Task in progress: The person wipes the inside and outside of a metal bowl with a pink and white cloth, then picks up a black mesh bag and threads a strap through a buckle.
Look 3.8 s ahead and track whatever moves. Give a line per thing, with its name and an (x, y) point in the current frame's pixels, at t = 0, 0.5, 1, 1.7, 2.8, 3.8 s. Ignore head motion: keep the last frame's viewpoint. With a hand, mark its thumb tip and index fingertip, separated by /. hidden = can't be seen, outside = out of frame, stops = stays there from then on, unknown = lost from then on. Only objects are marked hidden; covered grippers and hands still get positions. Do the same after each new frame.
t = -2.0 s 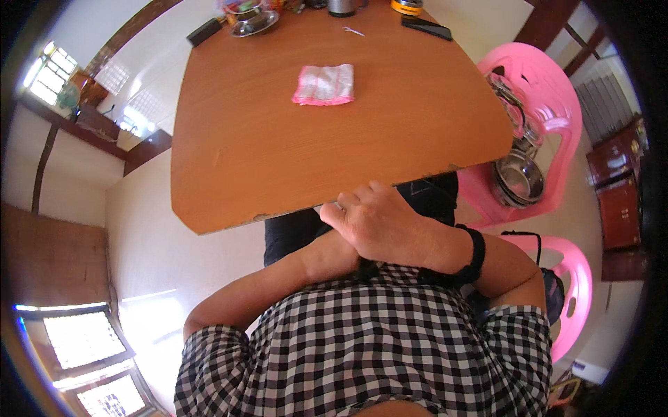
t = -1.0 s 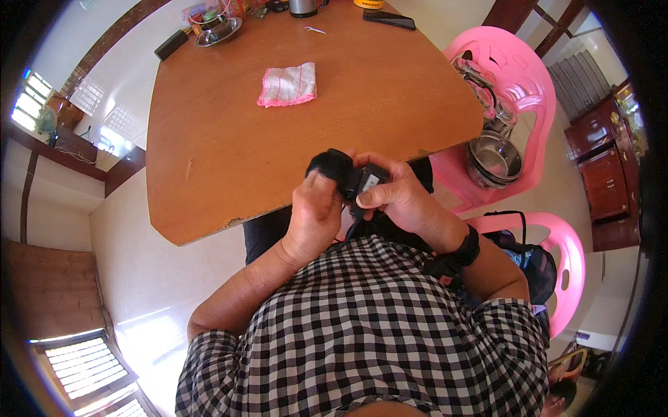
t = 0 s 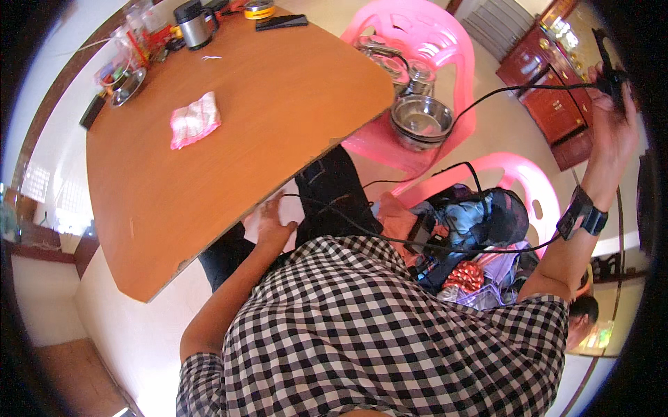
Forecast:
small black camera with wrist strap: (613, 83) (567, 89) (418, 148) (418, 251) hidden hidden
left hand: (294, 226)/(288, 192) (290, 213)/(300, 210) (454, 306)/(476, 292) (436, 251)/(457, 235) (220, 326)/(224, 322) (218, 330)/(220, 326)
right hand: (620, 88)/(613, 71) (580, 86)/(573, 64) (418, 167)/(413, 144) (414, 266)/(399, 242) (440, 309)/(428, 302) (430, 296)/(423, 288)

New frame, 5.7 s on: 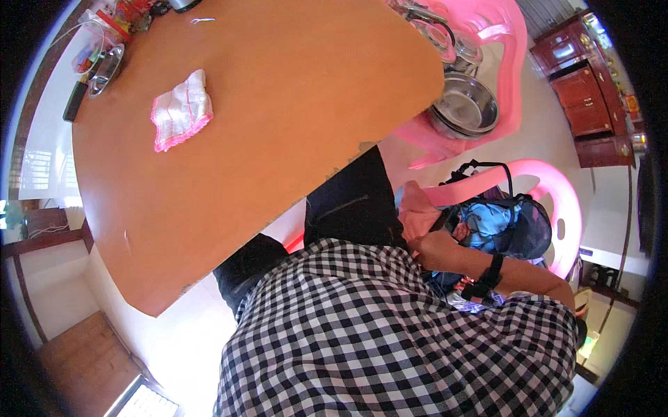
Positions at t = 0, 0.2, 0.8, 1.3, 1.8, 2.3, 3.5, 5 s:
small black camera with wrist strap: hidden hidden (140, 372) (202, 280) (197, 284) (202, 267) (204, 282) (191, 338)
left hand: (205, 317)/(207, 313) (204, 319)/(206, 314) (135, 362)/(136, 356) (153, 273)/(158, 262) (157, 274)/(151, 265) (185, 282)/(181, 258) (176, 263)/(171, 224) (110, 189)/(110, 163)
right hand: (419, 258)/(416, 250) (424, 269)/(421, 260) (434, 287)/(434, 275) (276, 249)/(253, 227) (197, 294)/(185, 273) (198, 280)/(191, 258) (210, 296)/(191, 268) (238, 340)/(188, 309)

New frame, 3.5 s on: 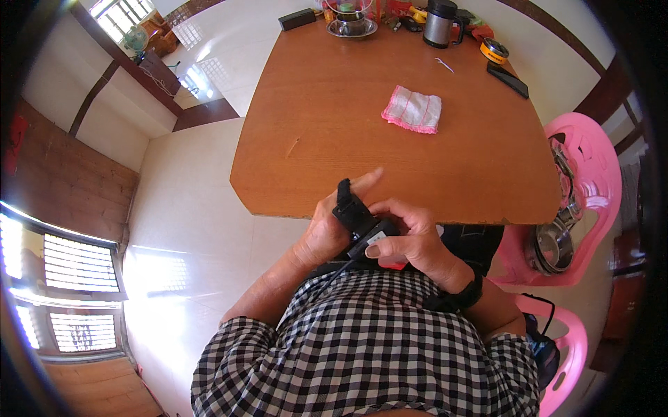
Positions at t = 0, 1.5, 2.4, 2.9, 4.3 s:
small black camera with wrist strap: (374, 237) (327, 269) (349, 323) (360, 328) (344, 238)
left hand: (368, 207)/(379, 178) (375, 113)/(386, 99) (495, 243)/(512, 231) (507, 286)/(518, 278) (350, 80)/(353, 74)
right hand: (375, 250)/(367, 219) (360, 298)/(335, 246) (376, 269)/(366, 257) (345, 248)/(341, 244) (346, 237)/(346, 218)

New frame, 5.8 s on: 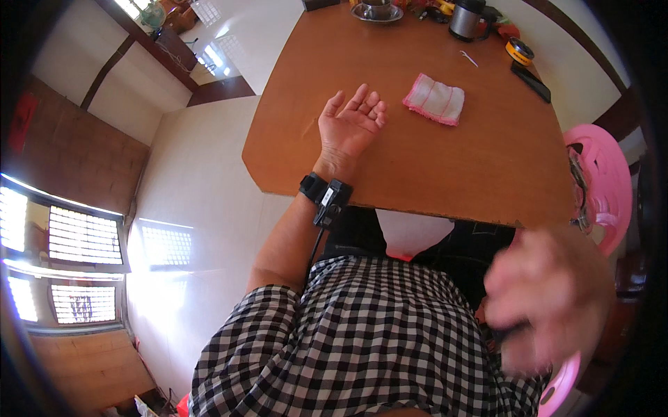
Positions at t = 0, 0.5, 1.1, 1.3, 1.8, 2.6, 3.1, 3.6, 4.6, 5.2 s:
small black camera with wrist strap: (331, 201) (338, 206) (334, 217) (349, 216) (354, 207) (351, 198) (314, 203) (261, 199) (290, 216) (273, 205)
left hand: (341, 94)/(364, 89) (363, 101)/(382, 98) (362, 108)/(373, 108) (377, 110)/(387, 111) (379, 109)/(384, 105) (380, 109)/(385, 103) (366, 120)/(369, 112) (319, 116)/(324, 107) (356, 130)/(363, 120) (342, 115)/(349, 109)
right hand: (522, 323)/(518, 306) (437, 355)/(434, 348) (465, 342)/(465, 345) (521, 345)/(514, 354) (516, 383)/(500, 395) outside (584, 351)/(586, 337) (538, 353)/(534, 353) (500, 363)/(500, 364) (541, 378)/(545, 378)

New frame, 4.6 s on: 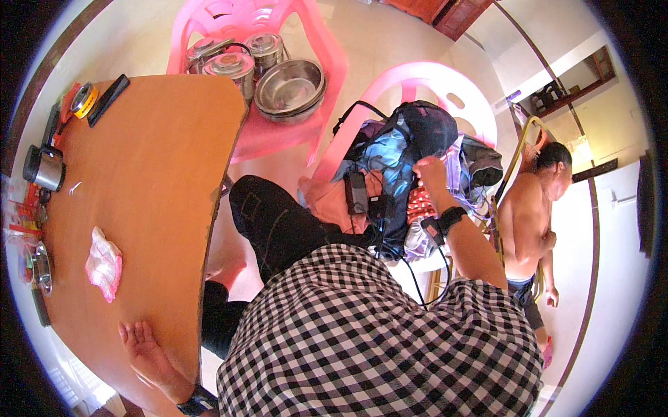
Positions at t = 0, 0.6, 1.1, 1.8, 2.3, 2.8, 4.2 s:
black mesh bag with strap: (429, 127) (427, 122) (435, 54) (178, 157) (97, 212) (66, 339) (81, 325)
small black camera with wrist strap: (205, 400) (199, 408) (203, 399) outside outside outside (171, 399)
left hand: (130, 335)/(123, 321) (121, 341)/(116, 328) (124, 311)/(121, 292) (137, 344)/(73, 246) (83, 343)/(86, 311) unknown
right hand: (414, 166)/(417, 165) (453, 116)/(455, 110) (494, 53)/(491, 44) (184, 1)/(126, 41) (132, 95)/(96, 138) (186, 248)/(205, 274) (74, 231)/(84, 242)

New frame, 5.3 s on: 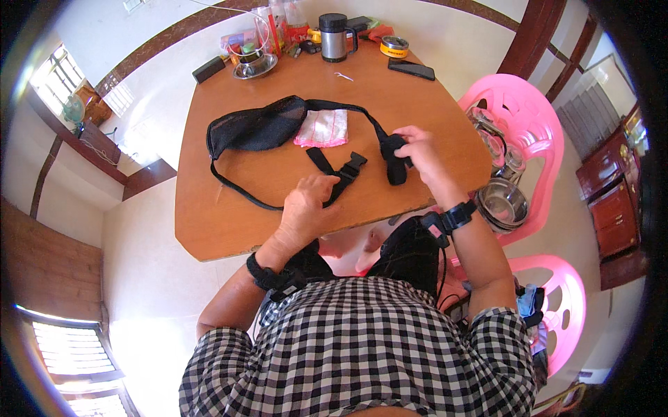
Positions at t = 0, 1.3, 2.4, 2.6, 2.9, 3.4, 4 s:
black mesh bag with strap: (259, 125) (251, 132) (240, 136) (242, 135) (242, 135) (235, 138) (241, 140)
small black camera with wrist strap: (288, 285) (271, 317) (251, 304) (249, 296) (257, 297) (257, 306) (262, 309)
left hand: (334, 200)/(336, 184) (283, 228)/(278, 222) (273, 211)/(276, 203) (265, 210)/(268, 205) (263, 201)/(268, 196) (311, 212)/(318, 195) (306, 205)/(315, 209)
right hand: (395, 147)/(395, 131) (344, 152)/(344, 142) (333, 179)/(328, 164) (356, 167)/(351, 150) (354, 174)/(350, 155) (336, 173)/(328, 156) (332, 170)/(324, 160)

